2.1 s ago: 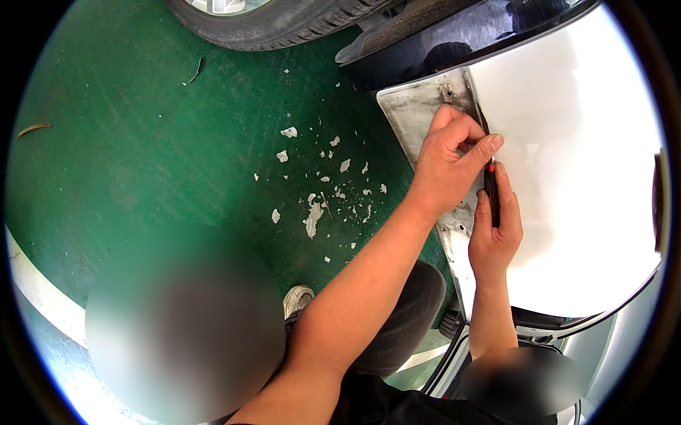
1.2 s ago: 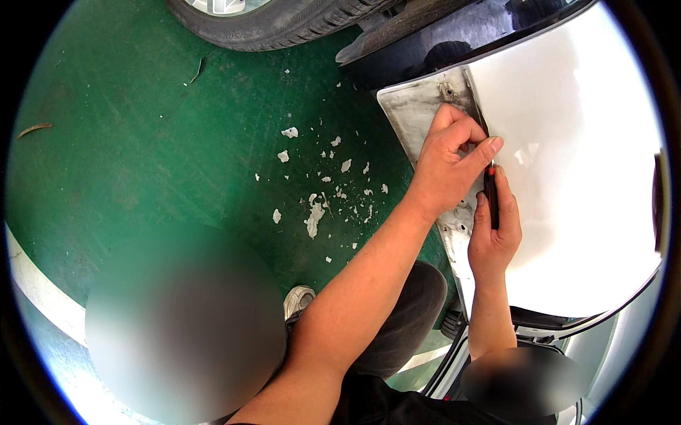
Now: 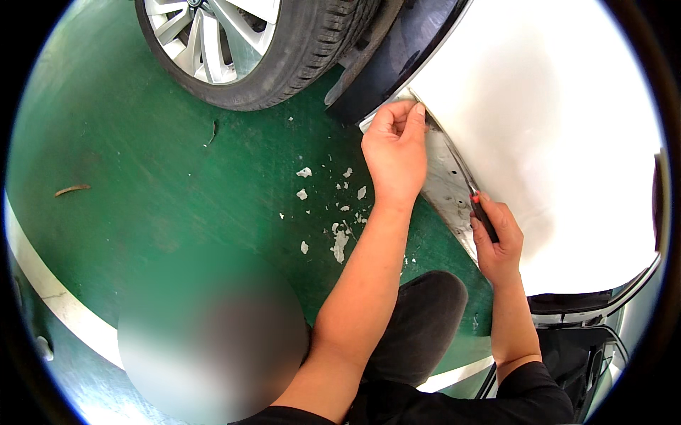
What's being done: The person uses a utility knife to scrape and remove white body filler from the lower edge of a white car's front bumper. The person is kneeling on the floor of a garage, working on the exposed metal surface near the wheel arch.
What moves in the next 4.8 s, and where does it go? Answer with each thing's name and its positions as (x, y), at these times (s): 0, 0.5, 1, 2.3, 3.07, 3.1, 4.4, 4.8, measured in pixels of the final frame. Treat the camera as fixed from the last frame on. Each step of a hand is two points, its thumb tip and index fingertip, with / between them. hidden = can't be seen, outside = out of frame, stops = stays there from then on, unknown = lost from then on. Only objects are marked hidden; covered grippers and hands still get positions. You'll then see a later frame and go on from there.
red and black utility knife: (473, 194) (469, 191) (462, 161) (463, 155) (463, 152) (462, 152) (461, 154) (463, 160)
right hand: (473, 220)/(478, 195) (471, 217)/(475, 191) (467, 187)/(465, 154) (470, 181)/(467, 149) (470, 178)/(468, 144) (470, 178)/(468, 144) (470, 185)/(466, 147) (469, 190)/(467, 154)

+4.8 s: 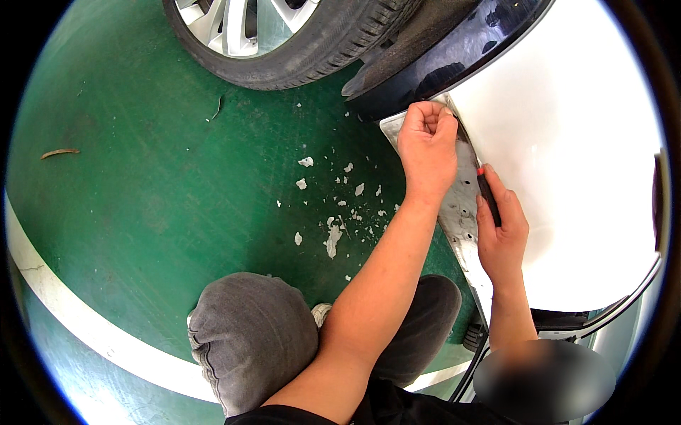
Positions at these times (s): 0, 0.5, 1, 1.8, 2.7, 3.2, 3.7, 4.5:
red and black utility knife: (480, 172) (478, 161) (480, 159) (481, 164) (483, 157) (485, 161) (487, 161) (490, 170)
right hand: (481, 201)/(486, 167) (481, 190)/(484, 156) (484, 188)/(486, 151) (486, 194)/(488, 159) (489, 185)/(491, 149) (491, 192)/(492, 156) (493, 192)/(495, 156) (495, 199)/(497, 164)

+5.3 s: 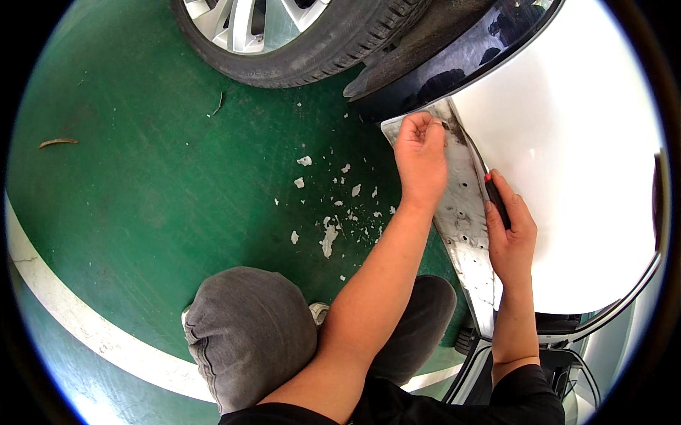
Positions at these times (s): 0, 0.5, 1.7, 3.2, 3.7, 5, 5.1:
red and black utility knife: (487, 177) (489, 179) (498, 173) (498, 161) (498, 158) (498, 166) (495, 165)
thin whitish trimmed strip: (445, 123) (401, 129) (267, 195) stops
left hand: (436, 120)/(439, 121) (406, 129)/(413, 128) (492, 146)/(475, 160) (490, 139)/(476, 158) (490, 136)/(475, 158) (489, 141)/(476, 159) (488, 142)/(473, 158)
right hand: (490, 207)/(495, 173) (492, 207)/(496, 174) (500, 202)/(504, 169) (503, 192)/(505, 157) (506, 189)/(505, 155) (503, 195)/(504, 163) (500, 195)/(501, 162)

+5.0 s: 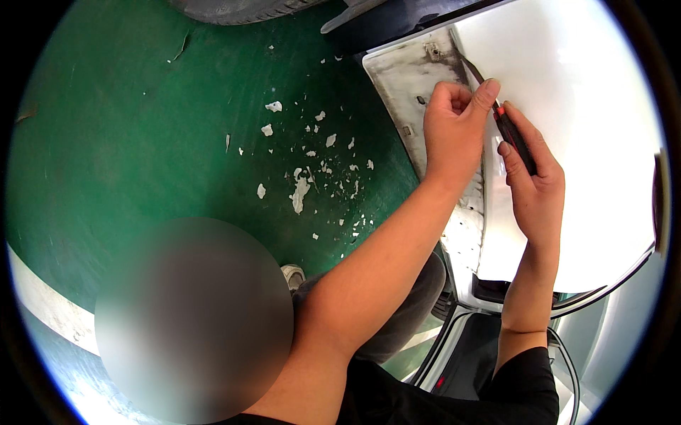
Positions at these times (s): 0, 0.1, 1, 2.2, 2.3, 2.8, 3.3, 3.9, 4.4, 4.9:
red and black utility knife: (500, 113) (497, 111) (497, 109) (494, 115) (494, 115) (494, 122) (493, 128) (493, 135) (495, 149) (486, 220)
left hand: (492, 82)/(474, 103) (491, 83)/(470, 101) (489, 80)/(472, 103) (487, 87)/(474, 101) (487, 88)/(473, 102) (490, 96)/(474, 103) (489, 100)/(472, 108) (491, 109)/(472, 116) (482, 117)/(471, 118) (465, 111)/(455, 69)
right hand: (505, 148)/(507, 111) (502, 147)/(504, 110) (502, 142)/(507, 105) (495, 149)/(499, 115) (495, 150)/(499, 115) (493, 155)/(499, 121) (493, 160)/(499, 127) (492, 165)/(498, 133) (492, 179)/(500, 146) (473, 248)/(495, 213)

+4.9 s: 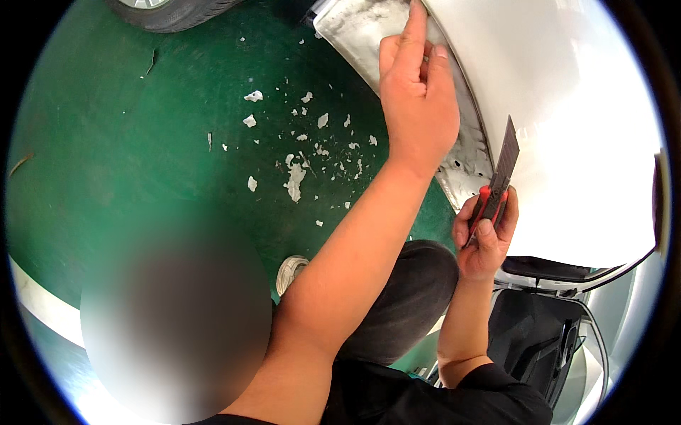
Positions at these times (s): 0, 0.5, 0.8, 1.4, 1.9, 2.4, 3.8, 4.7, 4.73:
red and black utility knife: (497, 189) (503, 199) (500, 202) (489, 198) (487, 195) (491, 196) (467, 230) (465, 224) (465, 224)
left hand: (443, 54)/(418, 7) (464, 112)/(454, 67) (441, 69)/(406, 17) (426, 49)/outside (420, 40)/outside (460, 118)/(439, 64) (430, 75)/(416, 74) (434, 80)/(420, 66) (435, 82)/(421, 69)
right hand: (483, 226)/(508, 180) (486, 240)/(510, 191) (484, 239)/(509, 194) (474, 237)/(499, 192) (473, 234)/(497, 190) (478, 231)/(500, 188) (451, 250)/(482, 218) (453, 259)/(478, 228) (452, 259)/(478, 228)

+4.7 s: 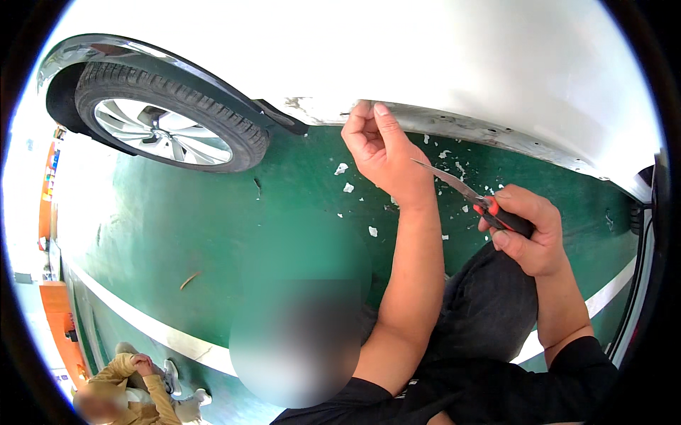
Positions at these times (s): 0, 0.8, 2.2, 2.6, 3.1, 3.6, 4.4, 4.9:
red and black utility knife: (482, 202) (478, 195) (489, 184) (509, 162) (519, 144) (393, 217) (570, 280) (494, 256)
left hand: (375, 107)/(367, 103) (408, 108)/(406, 108) (429, 114)/(391, 92) (448, 111)/(406, 87) (500, 129)/(476, 104) (389, 149)/(397, 155) outside unknown
right hand: (494, 241)/(490, 201) (495, 236)/(490, 190) (509, 227)/(510, 164) (519, 207)/(528, 134) (530, 199)/(539, 123) (434, 238)/(415, 200) (536, 278)/(539, 268) (460, 246)/(475, 243)

